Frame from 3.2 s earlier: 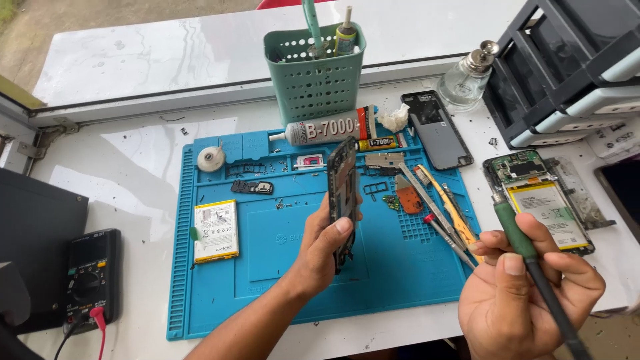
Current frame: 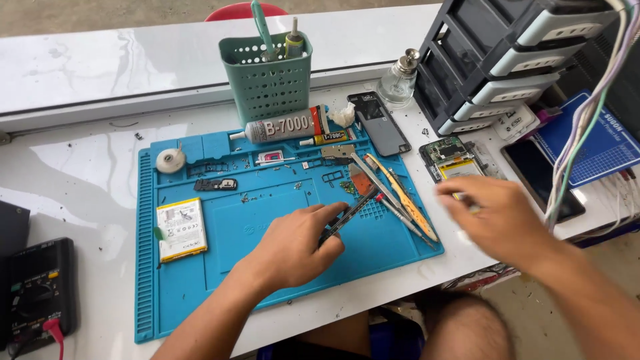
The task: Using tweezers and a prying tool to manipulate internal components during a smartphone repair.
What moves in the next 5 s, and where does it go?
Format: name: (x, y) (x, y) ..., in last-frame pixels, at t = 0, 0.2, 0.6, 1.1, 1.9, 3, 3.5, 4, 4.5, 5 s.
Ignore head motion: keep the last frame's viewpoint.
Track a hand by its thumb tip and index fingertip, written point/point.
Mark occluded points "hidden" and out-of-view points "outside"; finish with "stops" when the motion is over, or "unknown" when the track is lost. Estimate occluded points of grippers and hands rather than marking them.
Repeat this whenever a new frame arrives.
black disassembled phone frame: (345, 218) (346, 220) (348, 216) (349, 219) (357, 231) (357, 226) (357, 228) stops
long silver tweezers: (391, 198) (391, 198) (377, 179) (376, 176) (409, 176) (427, 190) (422, 190) (419, 199) (418, 195) (413, 197)
left hand: (336, 239)/(345, 205) (334, 239)/(343, 212) (340, 227)/(334, 227) (340, 228)/(330, 234) (347, 238)/(341, 236) (347, 235)/(345, 231) (347, 234)/(346, 229) (347, 233)/(344, 231) stops
right hand: (451, 199)/(443, 189) (398, 186)/(393, 180) (380, 180)/(386, 187) (386, 182)/(390, 189) (411, 182)/(413, 161) (398, 206)/(407, 193) (396, 206)/(404, 193) (394, 209)/(404, 199) (393, 206)/(403, 196) (389, 209)/(395, 199)

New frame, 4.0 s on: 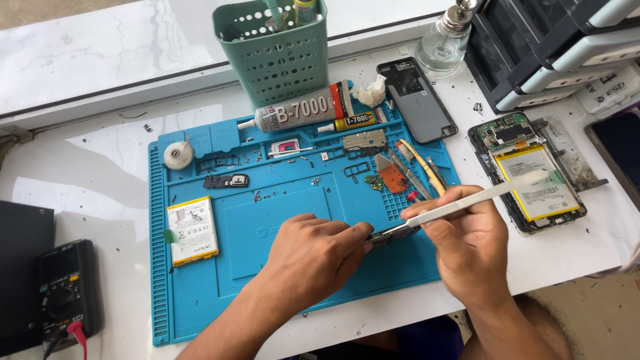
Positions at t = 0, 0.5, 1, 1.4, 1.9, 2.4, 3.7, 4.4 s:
long silver tweezers: (461, 205) (456, 200) (448, 201) (444, 205) (446, 204) (444, 204) (449, 214) (463, 217)
right hand: (426, 218)/(441, 205) (425, 213)/(440, 200) (421, 215)/(429, 203) (420, 217)/(428, 204) (420, 218)/(427, 205) (418, 218)/(424, 204) (416, 224)/(428, 209) (411, 227)/(413, 218)

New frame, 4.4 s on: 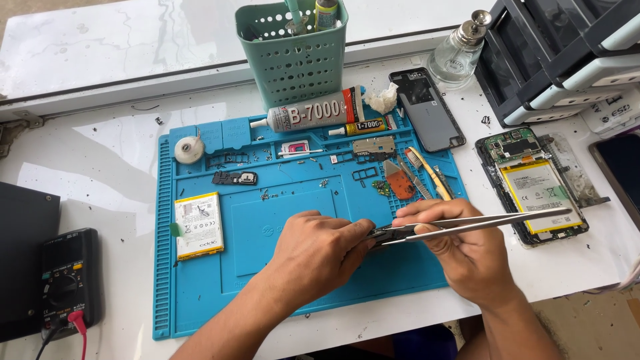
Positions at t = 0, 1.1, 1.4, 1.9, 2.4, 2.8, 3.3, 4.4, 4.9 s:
long silver tweezers: (475, 224) (443, 198) (445, 199) (449, 202) (463, 198) stops
right hand: (421, 232)/(422, 223) (417, 213)/(404, 211) (418, 215)/(406, 213) (423, 221)/(411, 215) (432, 213)/(423, 205) (431, 212)/(422, 205) (423, 212)/(413, 207) (426, 213)/(418, 206) (424, 216)/(414, 210)

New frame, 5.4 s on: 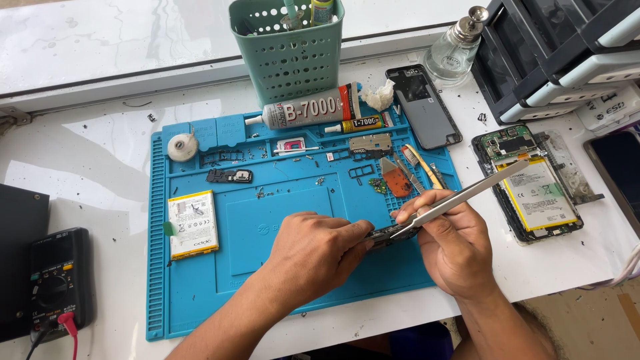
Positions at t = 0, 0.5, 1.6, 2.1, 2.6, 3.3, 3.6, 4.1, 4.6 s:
long silver tweezers: (457, 200) (458, 198) (455, 198) (451, 195) (443, 199) (453, 192) (456, 195) (459, 201) (448, 201)

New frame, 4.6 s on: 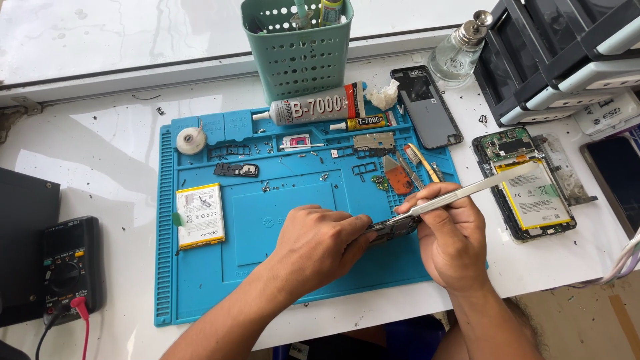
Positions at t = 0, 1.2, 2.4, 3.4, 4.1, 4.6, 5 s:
long silver tweezers: (448, 198) (446, 197) (466, 204) (458, 199) (454, 203) (458, 202) (460, 201)
left hand: (370, 232)/(371, 226) (373, 234)/(361, 241) (375, 243)/(360, 244) (374, 236)/(364, 237) stops
right hand: (424, 205)/(422, 202) (416, 210)/(408, 204) (436, 221)/(428, 212) (424, 214)/(418, 203) (417, 213)/(411, 206) (414, 213)/(406, 208) (423, 211)/(416, 203)

